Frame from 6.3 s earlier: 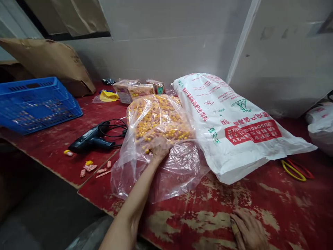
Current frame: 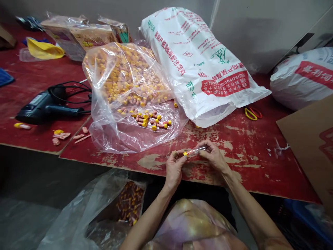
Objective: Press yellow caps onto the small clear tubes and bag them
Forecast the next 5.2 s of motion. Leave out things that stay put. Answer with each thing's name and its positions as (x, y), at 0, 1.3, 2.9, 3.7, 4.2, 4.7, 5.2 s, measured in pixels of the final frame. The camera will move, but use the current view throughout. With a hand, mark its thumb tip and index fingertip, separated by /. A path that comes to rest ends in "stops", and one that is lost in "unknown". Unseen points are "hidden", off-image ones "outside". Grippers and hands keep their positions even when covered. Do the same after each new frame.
yellow-capped clear tube with pink insert: (189, 153) (195, 142) stops
yellow-capped clear tube with pink insert: hidden (162, 130) (194, 149) (200, 137) stops
yellow-capped clear tube with pink insert: hidden hidden hidden (174, 146) (179, 150) (188, 152) (188, 151)
left hand: (187, 156)/(183, 153) (168, 130)/(166, 130) (189, 151)/(193, 145) (173, 147)/(170, 144) (178, 152)/(174, 148) (187, 154)/(186, 151) (176, 147)/(179, 144)

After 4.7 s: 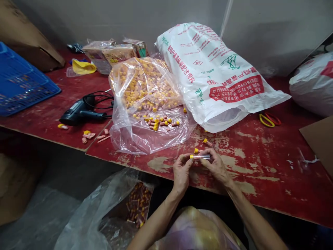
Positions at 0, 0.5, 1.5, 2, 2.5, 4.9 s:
yellow-capped clear tube with pink insert: (196, 157) (197, 155) (203, 149) stops
yellow-capped clear tube with pink insert: hidden hidden (173, 147) (192, 154) (197, 159) (214, 147)
left hand: (195, 158)/(193, 156) (184, 151)/(187, 148) (174, 149)/(172, 144) (192, 158)/(191, 154) (197, 162)/(192, 151) (106, 144)/(107, 142)

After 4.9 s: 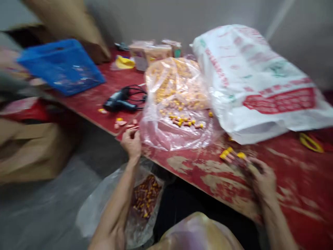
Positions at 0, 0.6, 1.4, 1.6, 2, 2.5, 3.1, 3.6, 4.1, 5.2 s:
yellow-capped clear tube with pink insert: (245, 158) (281, 163) (270, 164) (266, 161) (262, 153) (264, 151) stops
yellow-capped clear tube with pink insert: hidden hidden hidden hidden hidden (195, 121) (202, 146) (234, 163) (219, 168) (218, 165)
left hand: (138, 132)/(138, 130) (247, 165)/(240, 163) (230, 163)/(229, 161) (225, 172)/(226, 162) (199, 133)/(203, 129) (197, 127)/(198, 130) (205, 146)/(199, 143) (233, 164)/(225, 159) (216, 169)/(222, 167) (211, 152)/(207, 147)
right hand: (247, 165)/(248, 162) (249, 171)/(250, 166) (249, 170)/(248, 165) (254, 168)/(251, 163) (252, 158)/(250, 154) (264, 125)/(264, 125) (261, 125)/(263, 123) (246, 167)/(245, 163) (221, 170)/(218, 165) (250, 137)/(254, 132)

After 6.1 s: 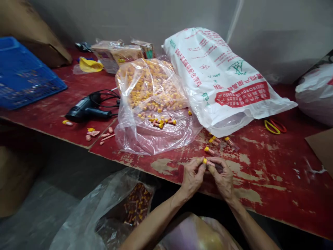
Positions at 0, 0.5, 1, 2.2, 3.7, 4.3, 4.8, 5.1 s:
yellow-capped clear tube with pink insert: (209, 162) (218, 160) stops
yellow-capped clear tube with pink insert: hidden hidden (167, 134) (202, 163) (228, 152) stops
yellow-capped clear tube with pink insert: hidden hidden hidden hidden (175, 148) (202, 156) (200, 164) (229, 158)
left hand: (205, 163)/(210, 160) (163, 124)/(161, 124) (165, 134)/(163, 132) (200, 164)/(200, 154) (178, 148)/(174, 145) (199, 155)/(194, 151) (197, 163)/(195, 151) (185, 162)/(184, 156)
right hand: (210, 164)/(210, 160) (224, 155)/(222, 151) unknown

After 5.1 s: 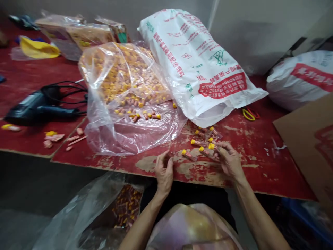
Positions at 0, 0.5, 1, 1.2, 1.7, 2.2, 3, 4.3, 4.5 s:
yellow-capped clear tube with pink insert: (187, 155) (187, 155) (187, 155) (187, 155) (188, 155) (177, 166) (189, 169) (185, 168) (183, 168)
yellow-capped clear tube with pink insert: (205, 152) (205, 152) (205, 152) (205, 152) (205, 152) (205, 152) (205, 152) (194, 164) (188, 165)
yellow-capped clear tube with pink insert: (214, 148) (221, 153) (227, 157) (229, 158) (176, 166) (173, 167) (185, 170) (180, 167) (176, 169)
left hand: (172, 158)/(171, 152) (175, 159)/(175, 161) (170, 160)/(172, 156) (172, 160)/(172, 155) (175, 163)/(175, 162) (183, 165)/(182, 161) (194, 167)/(194, 160) (188, 163)/(189, 157) (185, 165)/(185, 158)

